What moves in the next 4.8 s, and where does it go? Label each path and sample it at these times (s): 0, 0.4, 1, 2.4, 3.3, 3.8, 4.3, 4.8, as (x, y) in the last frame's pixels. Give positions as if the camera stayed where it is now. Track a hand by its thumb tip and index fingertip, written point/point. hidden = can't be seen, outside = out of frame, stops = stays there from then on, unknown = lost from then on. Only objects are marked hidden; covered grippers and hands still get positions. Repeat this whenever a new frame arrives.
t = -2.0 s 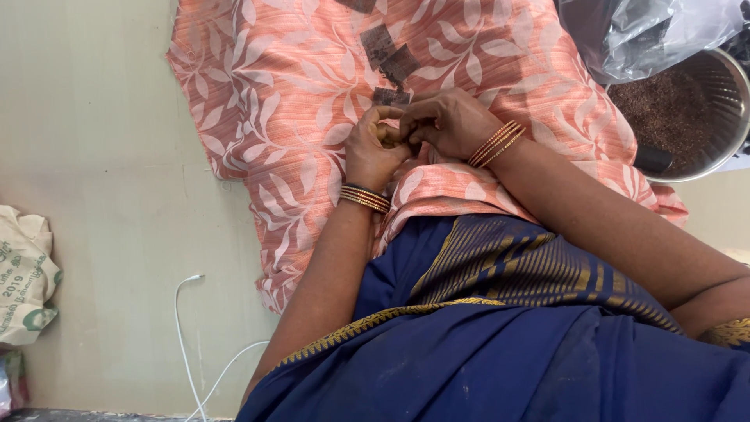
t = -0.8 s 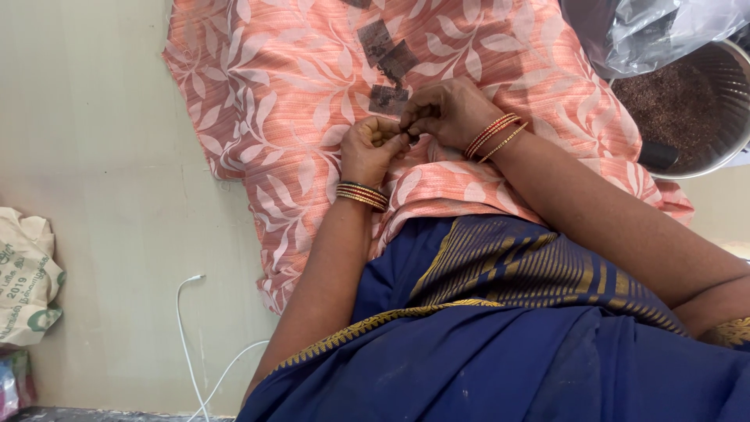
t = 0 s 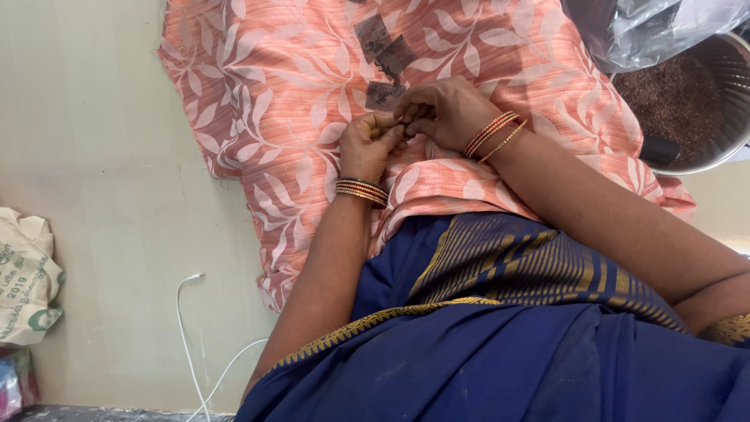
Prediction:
small dark brown fabric square: (404, 129) (403, 125) (397, 127) (396, 118) (406, 122) (399, 117) (399, 108) (404, 121)
left hand: (403, 126)/(400, 120) (413, 136)/(405, 120) (414, 139)/(407, 125) (398, 110)/(391, 114) (403, 109)/(401, 114) (397, 107)/(396, 115) (396, 100)/(400, 110) (402, 103)/(399, 111)
right hand: (410, 128)/(400, 112) (413, 126)/(407, 112) (417, 129)/(403, 125) (403, 123)/(411, 130) (403, 129)/(403, 136) (399, 140)/(405, 120) (400, 124)/(404, 118) (412, 110)/(417, 127)

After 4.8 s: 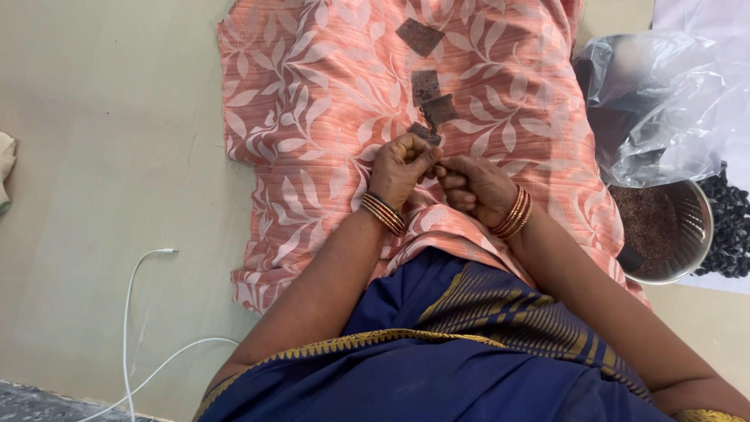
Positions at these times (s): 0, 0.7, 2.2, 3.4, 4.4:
small dark brown fabric square: (435, 164) (429, 159) (440, 155) (433, 167) (539, 133)
left hand: (440, 149)/(433, 155) (433, 150)/(429, 156) (440, 153)/(440, 142) (418, 165)/(425, 160) (430, 161)/(426, 148)
right hand: (445, 158)/(444, 173) (430, 173)/(434, 164) (450, 156)/(453, 171) (440, 169)/(440, 162) (541, 141)/(539, 131)

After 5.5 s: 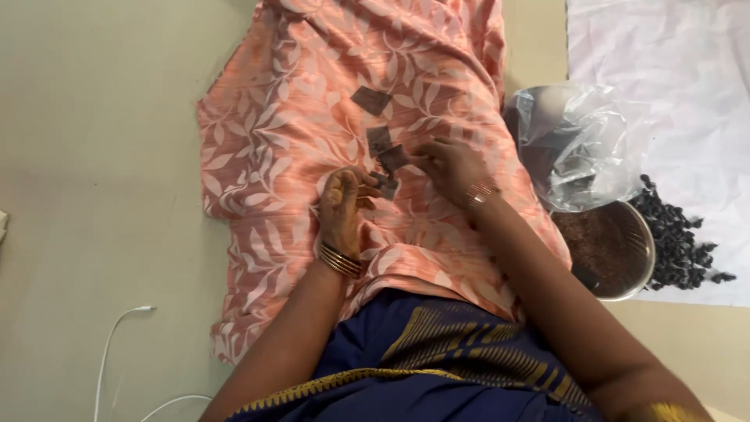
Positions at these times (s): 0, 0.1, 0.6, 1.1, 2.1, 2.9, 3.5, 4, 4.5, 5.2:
small dark brown fabric square: (371, 101) (371, 101) (371, 101) (374, 95) (408, 212) (402, 215) (396, 214) (388, 216) stops
left hand: (346, 174)/(361, 177) (341, 174)/(358, 175) (337, 169)/(363, 174) (342, 166)/(371, 171) (404, 202)/(412, 203) (400, 203)/(404, 199) (397, 212)/(404, 201) (393, 207)/(401, 195) stops
right hand: (416, 162)/(417, 153) (393, 155)/(394, 137) (397, 134)/(393, 108) (377, 131)/(369, 115) (426, 223)/(420, 216) (579, 219)/(578, 212) (481, 180)/(480, 176) (395, 206)/(393, 202) (406, 212)/(387, 202) (394, 201)/(381, 196)

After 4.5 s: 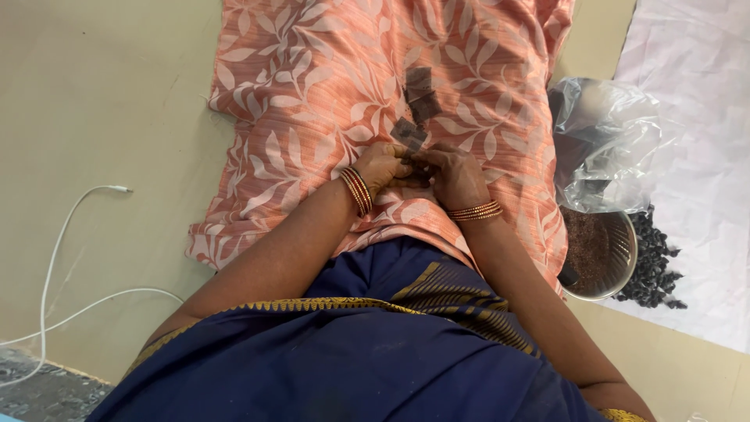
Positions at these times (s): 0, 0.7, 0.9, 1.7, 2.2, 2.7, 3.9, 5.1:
small dark brown fabric square: (418, 171) (417, 170) (418, 171) (418, 168) (415, 164) (421, 168) (419, 165) (426, 155)
right hand: (433, 172)/(417, 157) (429, 156)/(418, 148) (431, 148)/(435, 139) (422, 157)/(431, 153) (445, 158)/(432, 133) (436, 167)/(431, 153) (431, 163)/(430, 139) (435, 156)/(435, 149)

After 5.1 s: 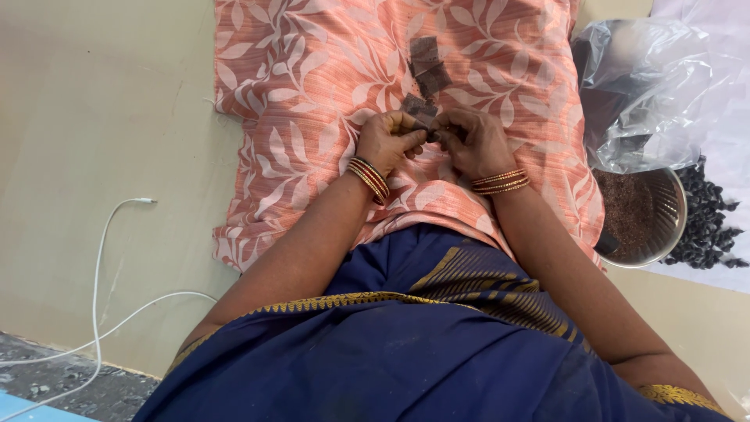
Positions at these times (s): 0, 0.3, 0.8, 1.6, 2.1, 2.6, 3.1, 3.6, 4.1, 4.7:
small dark brown fabric square: (430, 132) (428, 135) (427, 135) (421, 126) (432, 136) (431, 144) (439, 151) (436, 140) (437, 137) (432, 145)
left hand: (423, 134)/(422, 128) (425, 139)/(428, 130) (425, 137)/(426, 128) (420, 130)/(422, 122) (431, 135)/(431, 129) (432, 136)/(432, 138) (438, 140)/(435, 141) (435, 131)/(431, 138) stops
right hand: (439, 133)/(438, 126) (434, 137)/(439, 130) (436, 139)/(434, 136) (440, 137)/(426, 124) (439, 142)/(437, 134) (441, 144)/(438, 151) (436, 147)/(430, 148) (436, 149)/(436, 154) (438, 145)/(439, 136) (436, 151)/(436, 166)

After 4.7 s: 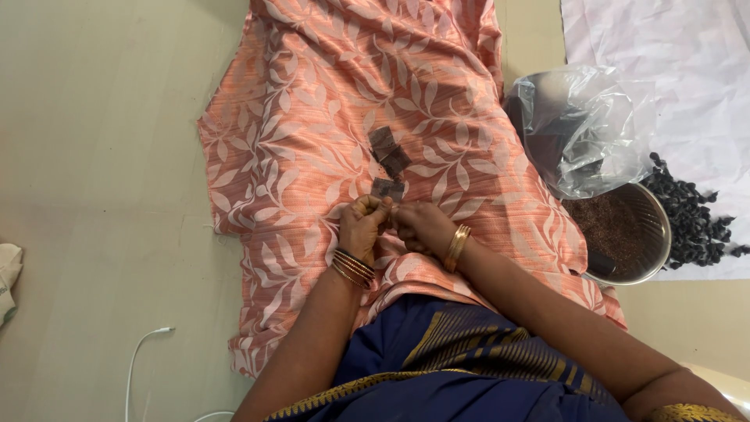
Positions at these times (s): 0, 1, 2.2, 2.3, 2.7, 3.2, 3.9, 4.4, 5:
small dark brown fabric square: (391, 210) (388, 203) (377, 197) (380, 200) (377, 197) (376, 205) (507, 154) (682, 211) hidden
left hand: (390, 197)/(387, 207) (384, 196)/(384, 207) (378, 194)/(373, 208) (381, 196)/(375, 209) (374, 189)/(373, 202) (370, 197)/(372, 208) (358, 191)/(367, 212) (355, 193)/(363, 214) (357, 175)/(377, 196)
right hand: (397, 214)/(402, 226) (385, 224)/(392, 207) (381, 207)/(381, 204) (381, 208)/(376, 211) (377, 225)/(377, 199) (379, 221)/(377, 210) (502, 168)/(504, 155) (684, 205)/(688, 205) (607, 136)/(611, 133)

